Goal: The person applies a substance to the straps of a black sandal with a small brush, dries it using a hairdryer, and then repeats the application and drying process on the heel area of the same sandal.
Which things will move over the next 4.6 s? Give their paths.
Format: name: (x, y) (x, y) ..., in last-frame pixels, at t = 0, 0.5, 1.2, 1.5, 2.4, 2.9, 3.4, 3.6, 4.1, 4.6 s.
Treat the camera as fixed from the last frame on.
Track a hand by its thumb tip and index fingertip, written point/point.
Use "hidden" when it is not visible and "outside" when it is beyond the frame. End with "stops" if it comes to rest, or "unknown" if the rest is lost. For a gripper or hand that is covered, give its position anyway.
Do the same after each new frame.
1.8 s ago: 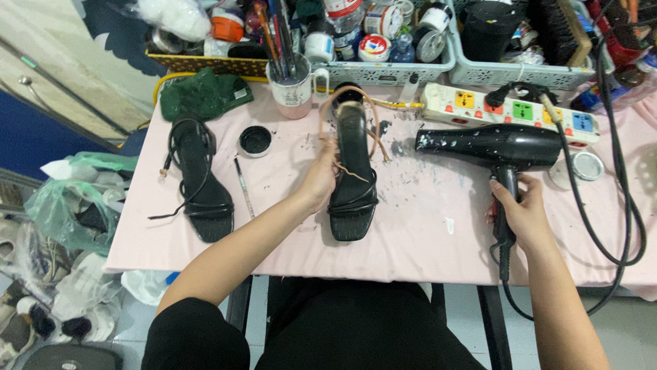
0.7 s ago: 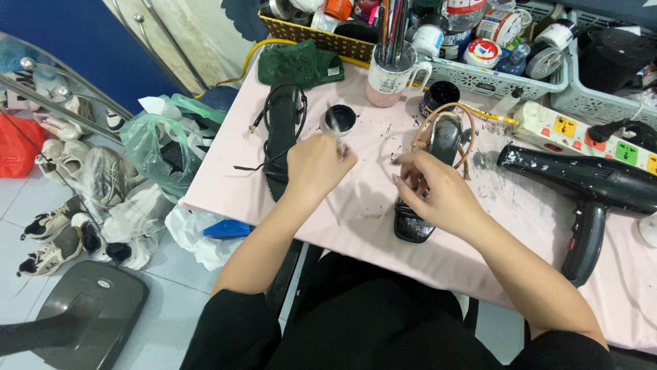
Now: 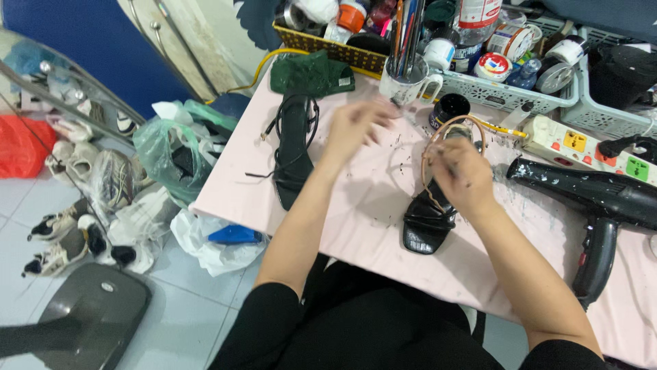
thin paintbrush: (436, 149) (392, 120) (411, 123) (554, 118) (533, 184) (520, 169) (494, 198) (498, 202) (491, 200) (490, 205)
black sandal with tan ankle strap: (437, 195) (437, 195) (437, 195) (437, 195) (446, 197) (443, 187) (446, 185) (447, 186) (448, 184) (453, 185)
left hand: (380, 109)/(387, 113) (331, 91)/(342, 95) (360, 105)/(364, 107) (373, 110)/(370, 103) (432, 150)/(432, 138) (429, 146)/(428, 140) stops
right hand: (431, 155)/(445, 152) (385, 123)/(393, 116) (403, 122)/(413, 118) (551, 110)/(543, 108) (529, 182)/(543, 184) (504, 176)/(521, 166) (487, 205)/(505, 195) (489, 208)/(508, 195) (486, 207)/(504, 196) (481, 214)/(498, 199)

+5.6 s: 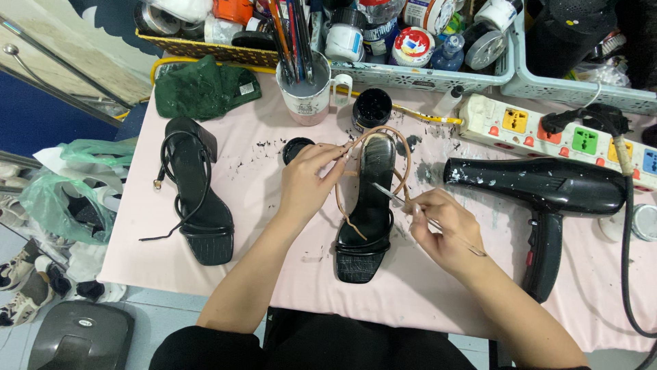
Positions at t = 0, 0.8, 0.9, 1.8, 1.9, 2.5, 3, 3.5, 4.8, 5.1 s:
thin paintbrush: (426, 218) (410, 228) (411, 227) (444, 218) (461, 226) (431, 218) (425, 227) (479, 171) (312, 140) (438, 120)
left hand: (343, 162)/(344, 148) (343, 162)/(345, 149) (343, 162)/(346, 148) (344, 162)/(345, 148) (343, 162)/(346, 147) (344, 163)/(345, 152) (344, 164)/(345, 154) (344, 170)/(343, 159) (359, 195)/(343, 176) (350, 192)/(338, 154)
right hand: (410, 211)/(423, 209) (400, 227)/(413, 223) (402, 219)/(419, 221) (428, 206)/(438, 211) (438, 200)/(451, 207) (423, 211)/(438, 216) (417, 216)/(430, 222) (516, 184)/(520, 184) (306, 144)/(308, 136) (441, 112)/(431, 108)

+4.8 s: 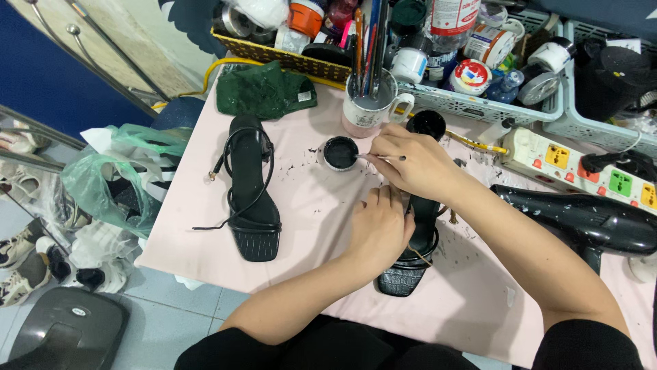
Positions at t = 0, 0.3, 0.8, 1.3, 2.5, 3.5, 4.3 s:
thin paintbrush: (380, 157) (519, 155) (552, 230) (494, 210) (499, 208) (495, 210) (491, 216)
left hand: (410, 215)/(396, 194) (401, 211)/(394, 173) (400, 198)/(406, 165) stops
right hand: (373, 160)/(377, 153) (522, 148)/(512, 143) (532, 211)/(561, 222) (478, 205)/(495, 202) (479, 202)/(493, 200) (475, 206)/(490, 204) (471, 211)/(487, 210)

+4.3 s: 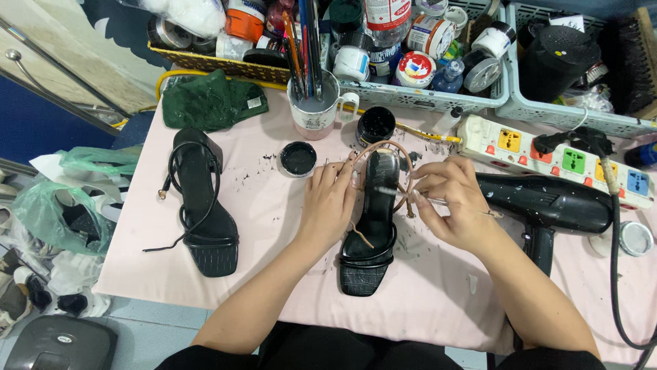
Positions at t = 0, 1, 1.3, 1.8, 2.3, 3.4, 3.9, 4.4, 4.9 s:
thin paintbrush: (433, 201) (450, 177) (453, 179) (454, 178) (461, 187) (453, 186) (451, 195) (429, 193) (359, 181)
left hand: (352, 186)/(351, 159) (353, 187)/(352, 160) (353, 187)/(351, 159) (352, 187)/(352, 158) (353, 186)/(352, 157) (355, 184)/(353, 159) (353, 187)/(352, 160) (356, 187)/(353, 161) (363, 212)/(343, 175)
right hand: (416, 198)/(428, 196) (430, 166)/(445, 171) (438, 164)/(449, 173) (444, 164)/(453, 174) (450, 167)/(459, 178) (440, 170)/(454, 177) (439, 178)/(451, 185) (438, 188)/(452, 195) (366, 204)/(368, 195)

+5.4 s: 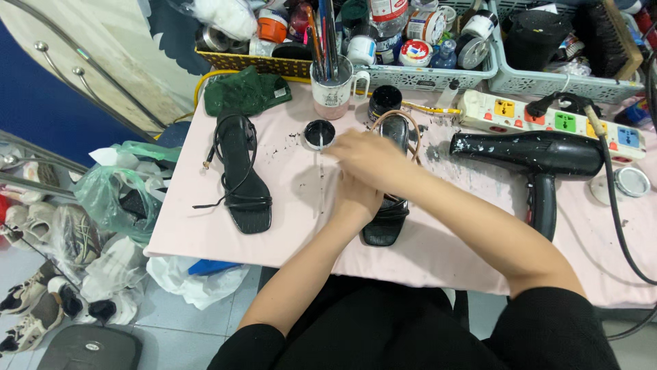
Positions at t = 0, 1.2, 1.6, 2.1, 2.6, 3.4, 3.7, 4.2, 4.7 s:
black hairdryer: (540, 154) (525, 99) (473, 108) (496, 96) (498, 92) (499, 81) (501, 97) (492, 74) (494, 98)
thin paintbrush: (321, 173) (282, 167) stops
black sandal with tan ankle strap: (390, 195) (393, 181) stops
left hand: (381, 181)/(373, 159) (369, 146)/(367, 127) (367, 147)/(368, 122) stops
right hand: (344, 163)/(328, 153) (528, 160)/(550, 134) (496, 156)/(507, 126) (517, 140)/(531, 119) (517, 142)/(529, 113) (517, 128)/(532, 105) (523, 149)/(531, 119) (514, 123)/(523, 98) (523, 146)/(531, 116)

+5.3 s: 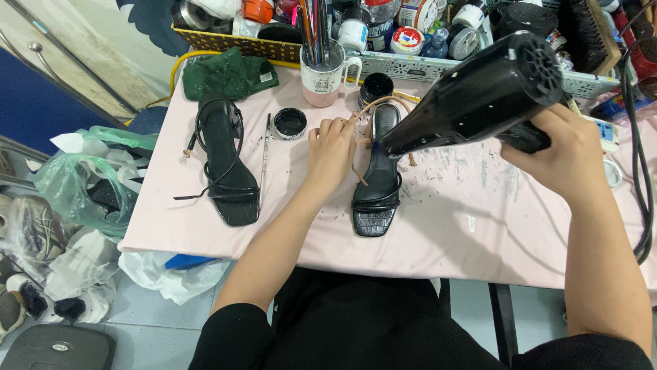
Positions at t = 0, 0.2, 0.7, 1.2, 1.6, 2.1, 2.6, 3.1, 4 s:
black hairdryer: (485, 95) (509, 99) (515, 84) (512, 89) (517, 84) (504, 100) (493, 79) (507, 100) (556, 110)
right hand: (506, 146)/(517, 120) (525, 152)/(536, 122) (519, 137)/(534, 115) (521, 136)/(533, 117) (522, 133)/(535, 116) (517, 145)/(531, 128) (506, 127)/(520, 110) (520, 154)/(533, 128) (531, 164)/(548, 157)

